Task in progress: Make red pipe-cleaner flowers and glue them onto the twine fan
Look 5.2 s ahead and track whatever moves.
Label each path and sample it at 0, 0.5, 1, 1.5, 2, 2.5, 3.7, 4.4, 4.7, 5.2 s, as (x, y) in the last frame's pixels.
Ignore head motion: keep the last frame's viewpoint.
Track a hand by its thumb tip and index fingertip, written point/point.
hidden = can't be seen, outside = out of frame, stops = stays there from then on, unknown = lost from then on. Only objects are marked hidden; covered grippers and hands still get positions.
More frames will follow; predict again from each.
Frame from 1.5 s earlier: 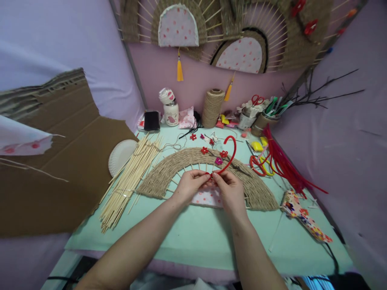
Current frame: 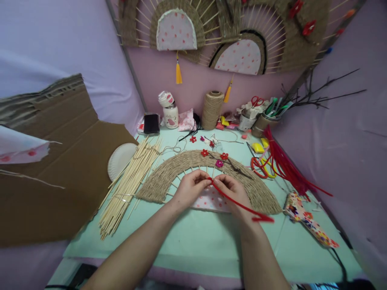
right hand: (214, 179)/(214, 183) (213, 181)/(214, 184) (213, 179)/(219, 182) (213, 178)/(212, 178) (213, 179)/(214, 179) (213, 180)/(212, 179) (216, 181)/(213, 182) (215, 186)/(212, 188) (214, 189)/(209, 187) (215, 180)/(216, 188)

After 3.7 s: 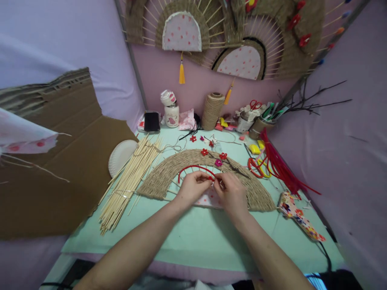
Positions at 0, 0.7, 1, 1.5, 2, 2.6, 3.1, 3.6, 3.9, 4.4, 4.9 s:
right hand: (216, 179)/(213, 179) (215, 183)/(213, 185) (215, 186)/(210, 184) (217, 177)/(217, 185) (216, 181)/(215, 186) (217, 179)/(217, 182) (214, 183)/(215, 188) (214, 179)/(212, 175) (212, 181)/(207, 180) (212, 180)/(208, 179) (215, 175)/(213, 175)

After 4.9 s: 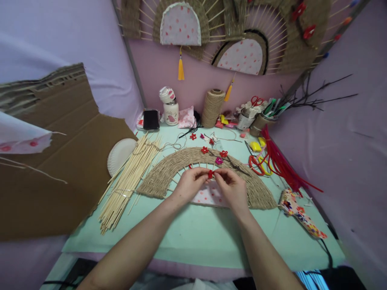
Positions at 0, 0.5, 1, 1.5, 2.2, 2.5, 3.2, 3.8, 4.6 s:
left hand: (207, 177)/(213, 173) (207, 178)/(215, 177) (203, 175)/(211, 176) (208, 177)/(214, 177) (209, 178)/(214, 178) (209, 180)/(216, 181) (208, 176)/(211, 177) (214, 180)/(216, 179) (215, 173)/(213, 176)

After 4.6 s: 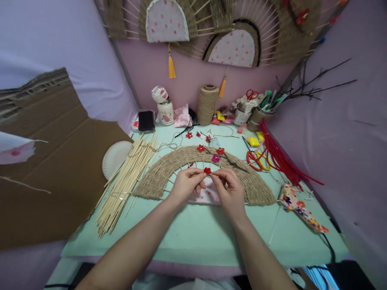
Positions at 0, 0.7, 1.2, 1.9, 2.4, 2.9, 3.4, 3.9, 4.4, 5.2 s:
red pipe cleaner: (207, 171) (210, 175) (212, 175) (211, 176) (213, 176) (213, 177) (214, 177) (213, 178) (212, 175) (210, 175)
left hand: (209, 172)/(208, 175) (209, 176)/(211, 175) (210, 176)/(212, 174) (210, 176)/(210, 173) (212, 178)/(214, 177) (213, 180)/(213, 177) (210, 177)/(214, 176) stops

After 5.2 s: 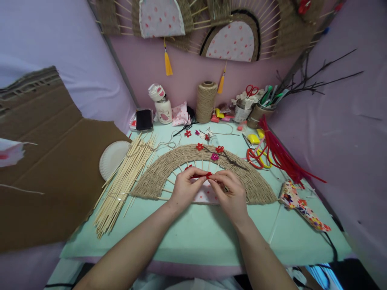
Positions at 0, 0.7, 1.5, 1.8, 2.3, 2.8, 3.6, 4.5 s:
red pipe cleaner: (208, 175) (211, 178) (211, 179) (211, 180) (212, 182) (208, 176) (209, 183) (208, 183)
left hand: (206, 177)/(208, 175) (209, 180)/(212, 182) (211, 180)/(209, 178) (212, 182)/(210, 179) (213, 184)/(210, 181) (209, 178)/(207, 175) (211, 184)/(209, 182) (210, 183)/(208, 182)

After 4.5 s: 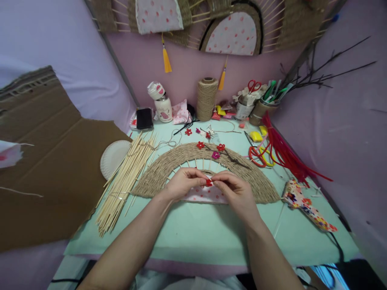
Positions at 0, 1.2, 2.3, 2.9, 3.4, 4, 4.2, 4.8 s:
red pipe cleaner: (209, 182) (207, 178) (208, 184) (210, 175) (212, 176) (202, 166) (180, 145) (204, 167)
left hand: (210, 182)/(208, 181) (209, 177)/(206, 177) (210, 184)/(208, 182) (208, 175)/(210, 175) (208, 178)/(213, 179) (200, 165)/(199, 163) (180, 146)/(179, 142) (208, 169)/(204, 167)
right hand: (215, 181)/(211, 182) (214, 181)/(210, 181) (212, 180)/(214, 184) (215, 179)/(212, 177) (215, 178)/(213, 178) (215, 175)/(212, 171) (214, 175)/(211, 173) (219, 169)/(213, 161)

